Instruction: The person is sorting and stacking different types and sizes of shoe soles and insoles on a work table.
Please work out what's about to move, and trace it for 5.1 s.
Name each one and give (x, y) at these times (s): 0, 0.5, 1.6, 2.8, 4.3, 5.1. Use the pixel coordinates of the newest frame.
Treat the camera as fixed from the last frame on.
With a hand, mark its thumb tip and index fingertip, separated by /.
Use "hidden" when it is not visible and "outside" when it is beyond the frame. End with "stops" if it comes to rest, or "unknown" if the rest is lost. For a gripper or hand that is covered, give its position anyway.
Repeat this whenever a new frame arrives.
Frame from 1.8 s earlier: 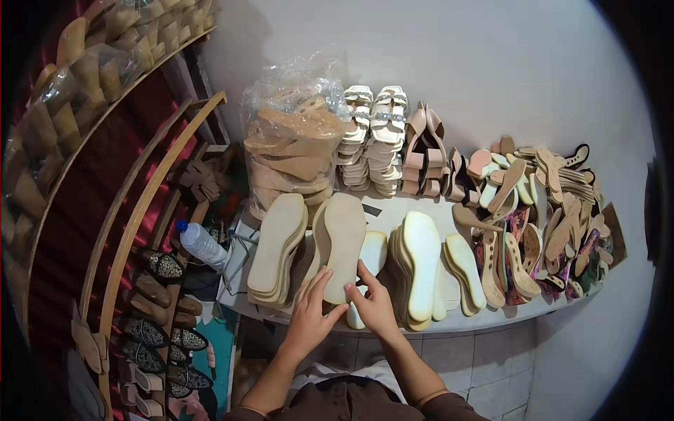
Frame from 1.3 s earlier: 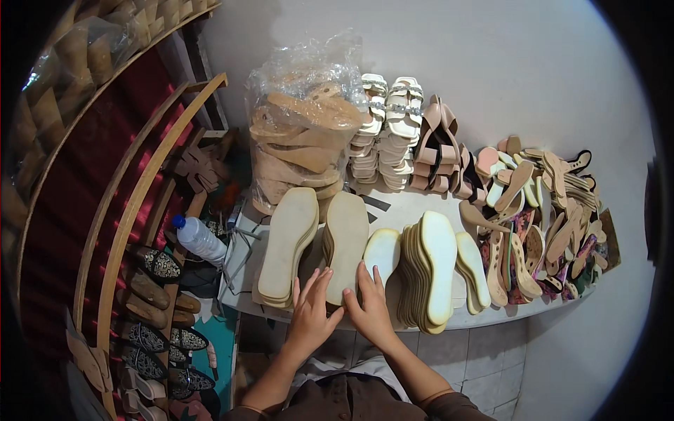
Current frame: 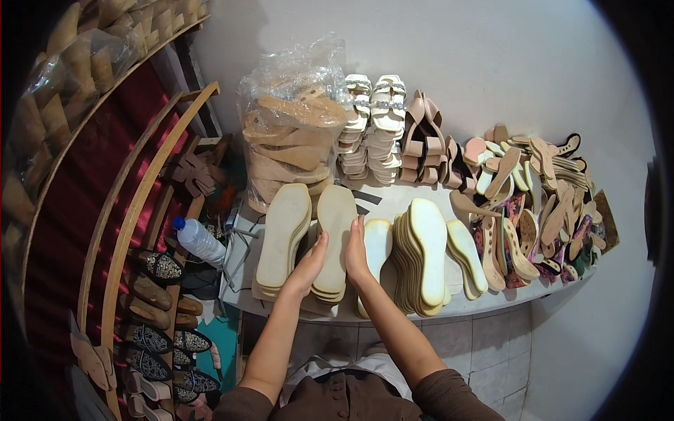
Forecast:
small bunch of white insoles: (467, 256) (467, 256) (451, 253) (454, 253) (423, 227) hidden
right hand: (355, 221)/(355, 215) (370, 234)/(370, 223) (459, 266)/(458, 257) (465, 285)/(470, 255) (435, 269)/(436, 251) (453, 209)/(441, 201)

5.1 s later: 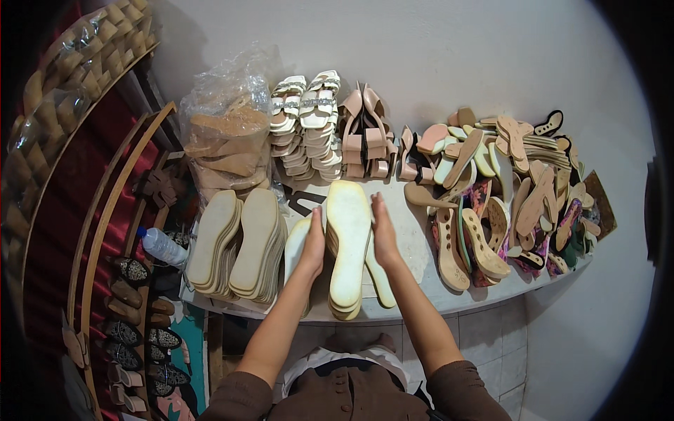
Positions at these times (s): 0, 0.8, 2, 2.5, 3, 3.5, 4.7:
tall stack of white insoles: (348, 245) (341, 248) (340, 249) (351, 252) (356, 229) (368, 197) (366, 185)
left hand: (312, 210)/(321, 209) (324, 246)/(336, 239) (311, 239)/(332, 233) (329, 262)/(349, 259) (340, 241)/(354, 239) (356, 210)/(368, 214) (346, 196)/(360, 197)
right hand: (379, 204)/(374, 195) (364, 247)/(365, 227) (376, 236)/(371, 231) (364, 263)/(349, 258) (372, 240)/(356, 237) (382, 214)/(365, 215) (378, 203)/(363, 204)

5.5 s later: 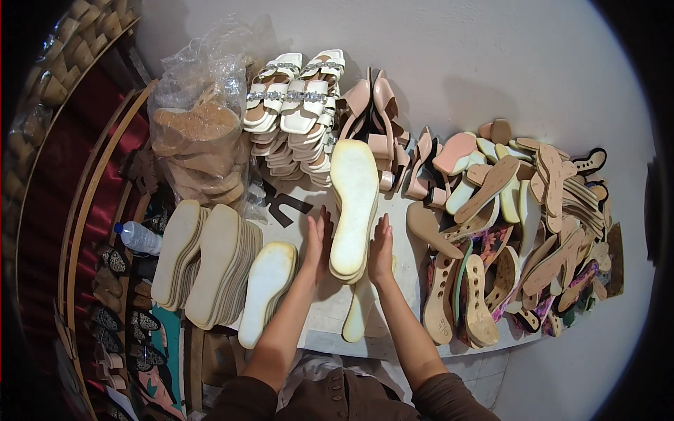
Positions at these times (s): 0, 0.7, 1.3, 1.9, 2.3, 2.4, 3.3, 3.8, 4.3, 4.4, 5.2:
short stack of white insoles: (266, 293) (266, 293) (273, 290) (288, 253) (292, 228) (291, 227) (287, 225) stops
single white insole: (362, 301) (362, 301) (362, 301) (362, 301) (362, 301) (362, 301) (362, 301) (367, 295) (334, 325) (321, 331) (283, 221)
left hand: (307, 218)/(324, 211) (256, 334)/(253, 319) (277, 335)/(264, 314) (294, 302)/(282, 281) (299, 281)/(290, 261) (300, 280)/(290, 260) (296, 289)/(272, 266) (346, 333)/(337, 311) (327, 359)/(322, 344) (318, 366)/(312, 351) (280, 264)/(276, 247)
right hand: (390, 228)/(383, 216) (306, 315)/(306, 309) (287, 323)/(292, 306) (305, 285)/(303, 272) (309, 259)/(307, 249) (309, 258)/(308, 248) (307, 276)/(309, 267) (356, 331)/(369, 318) (333, 357)/(343, 336) (324, 365)/(333, 343) (292, 264)/(301, 246)

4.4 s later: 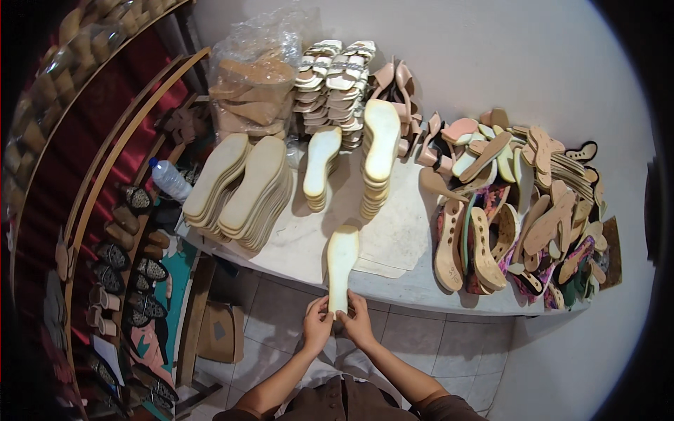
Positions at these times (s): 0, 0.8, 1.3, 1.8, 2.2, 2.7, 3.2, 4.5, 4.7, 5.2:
single white insole: (341, 266) (319, 161) (321, 156) stops
white insole with tan underside: (483, 157) (483, 157) (483, 157) (483, 157) (483, 157) (483, 157) (489, 151) (489, 154) (477, 150) (436, 152)
white insole with tan underside: hidden hidden hidden hidden (541, 152) (541, 152) (541, 152) (540, 148) (549, 137) (476, 178)
white insole with tan underside: hidden hidden hidden hidden hidden hidden hidden (538, 151) (545, 133) (466, 179)
left hand: (331, 312)/(328, 296) (309, 202)/(306, 188) (311, 193)/(310, 182) (321, 211)/(320, 197) (387, 243)/(392, 233) (457, 192)/(456, 189) (467, 181)/(468, 161) (479, 184)/(475, 168) (471, 184)/(466, 166) (435, 188)/(428, 172)
right hand: (338, 312)/(348, 290) (320, 201)/(329, 187) (322, 195)/(331, 183) (330, 208)/(334, 196) (392, 240)/(389, 230) (458, 198)/(457, 186) (478, 182)/(474, 172) (526, 168)/(526, 160) (532, 169)/(534, 156) (484, 193)/(481, 183)

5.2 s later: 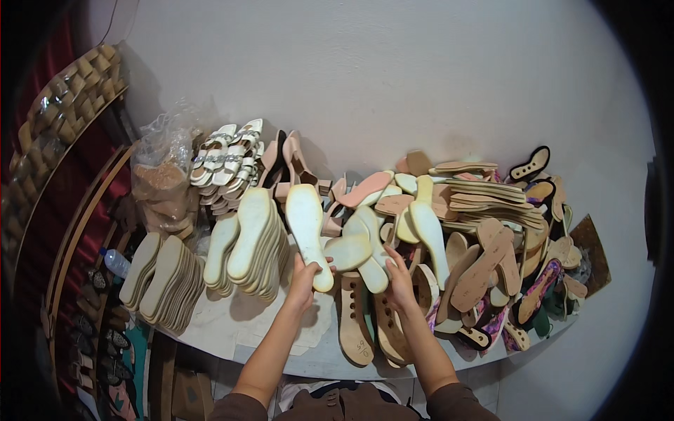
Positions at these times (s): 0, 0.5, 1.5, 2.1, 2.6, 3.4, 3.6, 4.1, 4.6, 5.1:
white insole with tan underside: (307, 234) (316, 244) (319, 261) (320, 257) (307, 246) (192, 259) (202, 258) (215, 249) hidden hidden
white insole with tan underside: (370, 247) (378, 229) (317, 252) (322, 254) (313, 243) (193, 257) (203, 256) (216, 246) hidden hidden
white insole with tan underside: (359, 250) (362, 260) (361, 248) (325, 249) (326, 246) (204, 254) (212, 252) (223, 242) (220, 247) (220, 247)
left hand: (319, 269)/(314, 251) (309, 263)/(324, 265) (322, 276)/(324, 271) (312, 277)/(323, 272) (321, 290)/(313, 271) (206, 270)/(214, 271) (214, 267)/(222, 270) (217, 263)/(227, 266) (211, 269)/(222, 268) (209, 269)/(218, 264)
right hand: (388, 258)/(386, 247) (400, 264)/(404, 251) (368, 277)/(368, 259) (333, 302)/(335, 284) (314, 288)/(339, 258) (204, 308)/(195, 283) (215, 300)/(209, 279) (221, 290)/(215, 267) (218, 290)/(215, 267) (223, 285)/(238, 262)

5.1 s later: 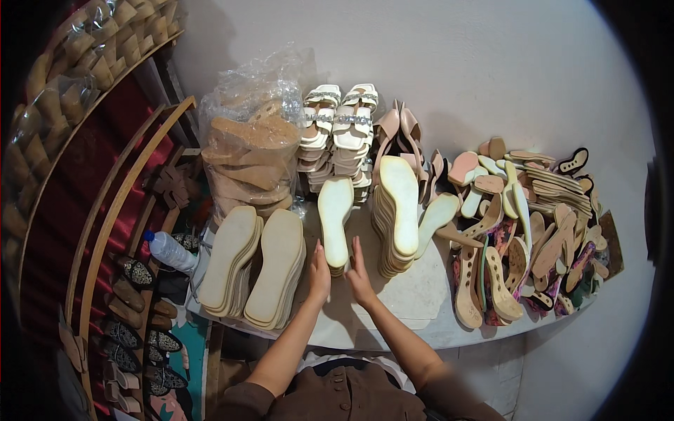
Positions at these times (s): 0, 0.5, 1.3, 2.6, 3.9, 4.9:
left hand: (319, 247)/(320, 240) (319, 247)/(324, 239) (314, 239)/(314, 233) (318, 189)/(321, 201) (449, 292)/(445, 279) (416, 240)/(400, 224)
right hand: (343, 265)/(355, 238) (344, 250)/(346, 236) (355, 244)/(350, 235) (356, 199)/(350, 194) (455, 292)/(435, 291) (423, 254)/(415, 258)

